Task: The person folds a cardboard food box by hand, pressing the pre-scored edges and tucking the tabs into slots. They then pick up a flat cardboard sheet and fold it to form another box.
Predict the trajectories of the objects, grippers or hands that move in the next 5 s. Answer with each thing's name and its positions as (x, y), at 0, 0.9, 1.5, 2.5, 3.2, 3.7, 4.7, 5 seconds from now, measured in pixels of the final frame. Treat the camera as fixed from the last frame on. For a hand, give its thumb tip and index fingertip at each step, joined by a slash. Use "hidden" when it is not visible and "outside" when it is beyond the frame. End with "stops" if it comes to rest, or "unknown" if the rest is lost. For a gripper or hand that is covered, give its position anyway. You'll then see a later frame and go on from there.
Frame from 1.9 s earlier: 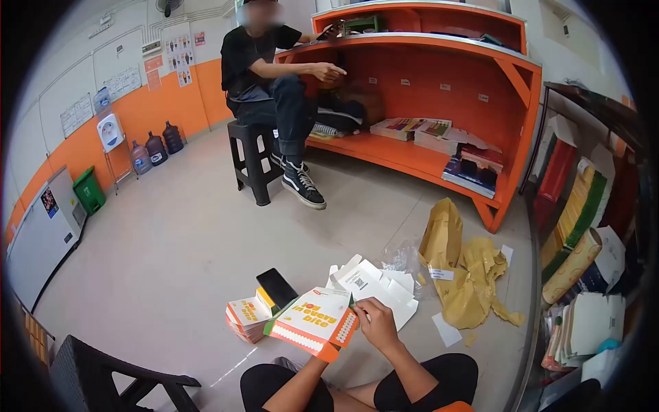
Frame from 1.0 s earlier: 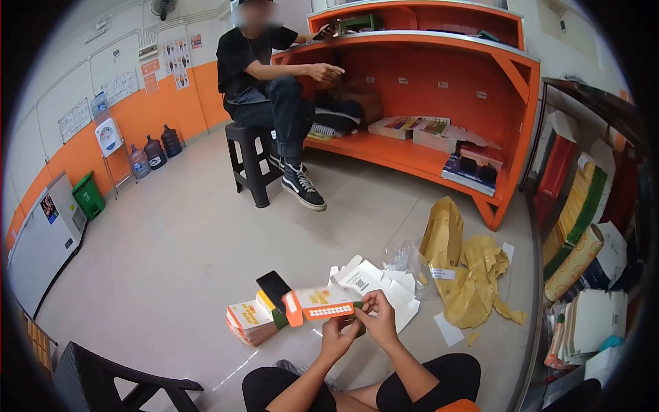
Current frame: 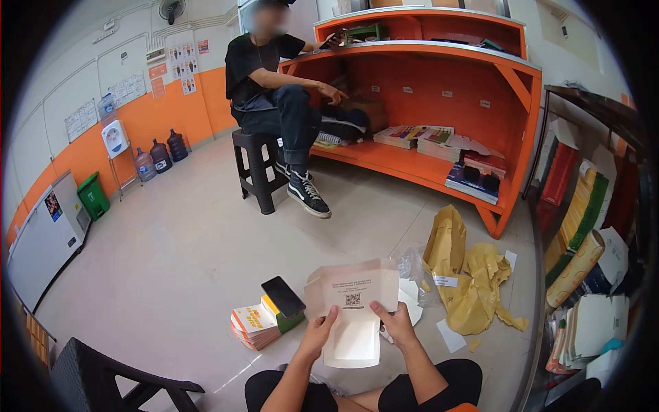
orange, yellow and green cardboard food box: (352, 311) (349, 297) (345, 309) (351, 319) (331, 322) (336, 316) (333, 314) (323, 315)
left hand: (335, 308)/(342, 311) (335, 311)/(332, 302) (327, 308)/(304, 291) (337, 309)/(330, 314) (348, 313)/(345, 308) (352, 319)/(351, 314) (356, 324)/(352, 304) (354, 323)/(351, 304)
right hand: (369, 306)/(368, 305) (365, 316)/(366, 299) (389, 294)/(384, 275) (371, 308)/(373, 308) (357, 314)/(358, 311) (359, 311)/(361, 309) stops

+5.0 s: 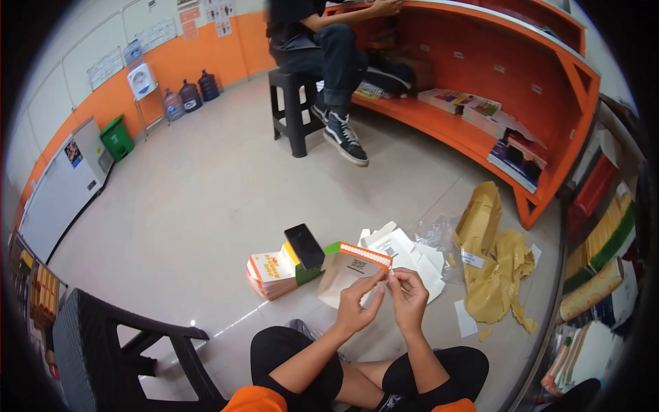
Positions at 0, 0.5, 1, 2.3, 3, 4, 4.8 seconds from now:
orange, yellow and green cardboard food box: (350, 276) (371, 293) (382, 308) (388, 281) (370, 251) (375, 261) (389, 238)
left hand: (381, 290)/(383, 269) (387, 293)/(389, 273) (360, 270)/(357, 256) (384, 294)/(380, 297) (378, 286)/(378, 287) (380, 289)/(382, 289) (380, 285)/(376, 289)
right hand: (391, 278)/(392, 275) (390, 279)/(406, 266) (412, 269)/(419, 265) (399, 284)/(394, 282) (394, 283)/(403, 269) (390, 289)/(404, 273) (395, 284)/(408, 273)

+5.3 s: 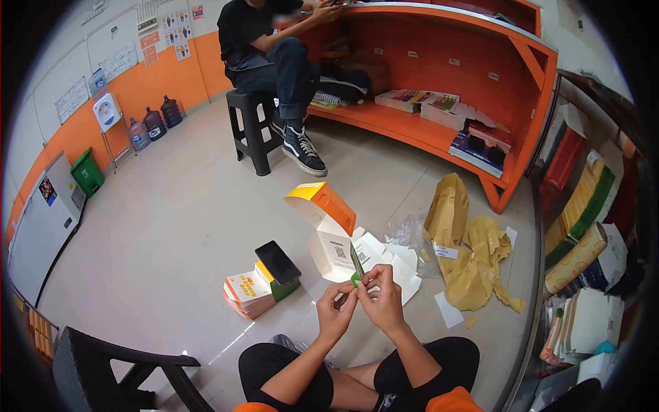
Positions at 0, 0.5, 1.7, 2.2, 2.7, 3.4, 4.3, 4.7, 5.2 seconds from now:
orange, yellow and green cardboard food box: (329, 231) (342, 222) (318, 230) (307, 266) (310, 271) (304, 279) (354, 324) (348, 325) (355, 314)
left hand: (355, 292)/(354, 287) (351, 291)/(352, 286) (349, 288)/(348, 275) (346, 288)/(346, 279) (346, 288)/(344, 276) (344, 287)/(343, 280) (334, 300)/(338, 282) (328, 281)/(331, 272) (339, 285)/(335, 285)
right hand: (360, 284)/(372, 275) (360, 283)/(370, 276) (360, 282)/(360, 281) (356, 286)/(357, 284) (352, 288)/(353, 284) (350, 290)/(351, 286) (367, 295)/(368, 287) (374, 280)/(367, 275) (364, 280)/(365, 280)

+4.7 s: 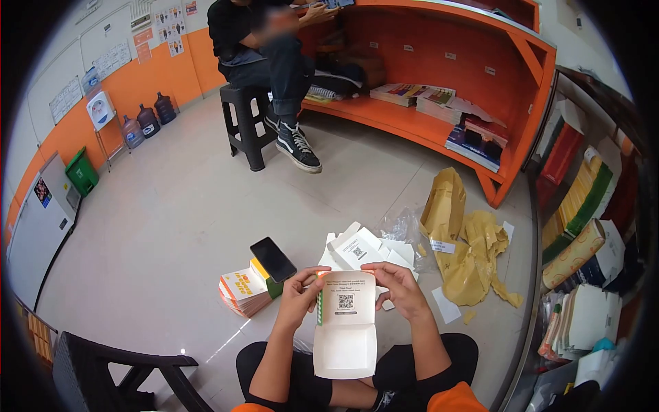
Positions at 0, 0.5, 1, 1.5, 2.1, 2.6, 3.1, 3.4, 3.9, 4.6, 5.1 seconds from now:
orange, yellow and green cardboard food box: (346, 323) (352, 312) (341, 274) (346, 257) (346, 306) (355, 302) (346, 294) (328, 275) (258, 253) (257, 269) (252, 268)
left hand: (325, 279)/(327, 269) (336, 283)/(332, 283) (337, 284)/(325, 289) (310, 277)/(313, 267) (298, 301)/(295, 291) (323, 316)/(304, 287) (313, 294)/(299, 278) (288, 288)/(283, 267) (227, 271)/(224, 262) (230, 284)/(228, 280) (228, 286)/(225, 282)
right hand: (371, 277)/(364, 272) (361, 277)/(362, 277) (352, 283)/(369, 273) (327, 323)/(322, 318) (381, 318)/(382, 285) (397, 300)/(394, 272) (350, 304)/(387, 263) (330, 298)/(373, 257) (279, 235)/(290, 227) (286, 252)/(284, 242) (273, 277)/(284, 242)

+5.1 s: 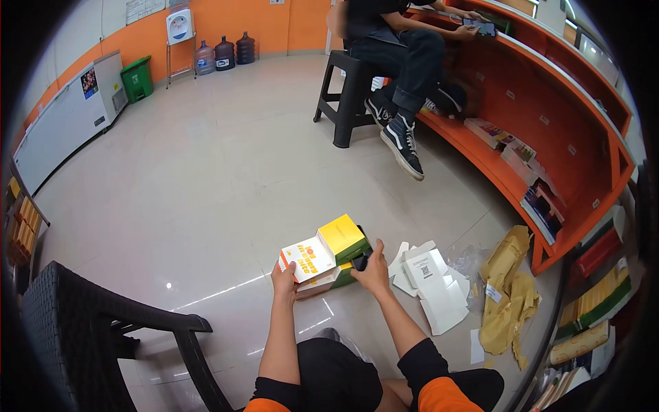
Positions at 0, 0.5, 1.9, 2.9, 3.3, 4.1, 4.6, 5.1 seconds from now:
orange, yellow and green cardboard food box: (323, 250) (327, 260) (324, 265) stops
black smartphone: (360, 257) (388, 238) (353, 253) stops
die-cut cardboard box sheet: (435, 286) (435, 286) (438, 291) (506, 309) (479, 322) (468, 306) stops
left hand: (293, 262)/(289, 255) (295, 263)/(285, 256) (387, 301)/(381, 290) (466, 324)/(480, 296) (462, 313)/(457, 305) (449, 293)/(448, 291) (459, 311)/(459, 305) (457, 312)/(458, 304)
right hand: (353, 271)/(380, 239) (376, 260)/(402, 247) (449, 323)/(459, 311) (523, 297)/(528, 286) (489, 308)/(499, 283) (472, 304)/(471, 302) (470, 304)/(470, 303) (466, 307)/(468, 306)

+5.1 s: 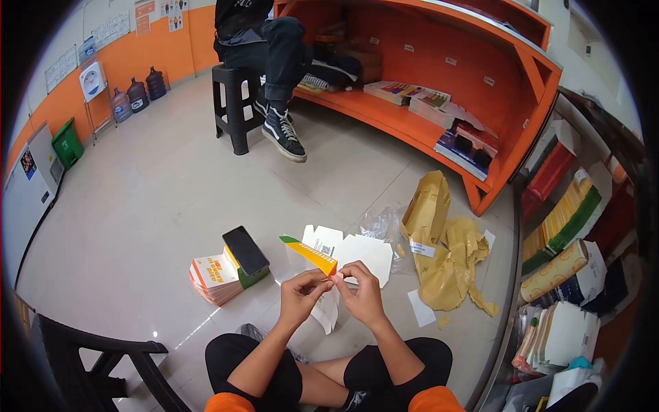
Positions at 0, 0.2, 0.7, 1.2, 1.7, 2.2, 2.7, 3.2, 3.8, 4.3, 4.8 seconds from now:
die-cut cardboard box sheet: (320, 278) (321, 279) (322, 273) (323, 268) (324, 269) (321, 264) (323, 261) (319, 263) (324, 266) (318, 261) (319, 257)
left hand: (330, 284)/(330, 276) (330, 284)/(332, 275) (331, 284)/(332, 277) (320, 278)/(316, 274) (324, 281)/(321, 276) (320, 279)/(317, 274) (318, 276)/(316, 269) (317, 278)/(313, 273) (328, 284)/(329, 276) (326, 281)/(328, 273) (328, 282)/(326, 268)

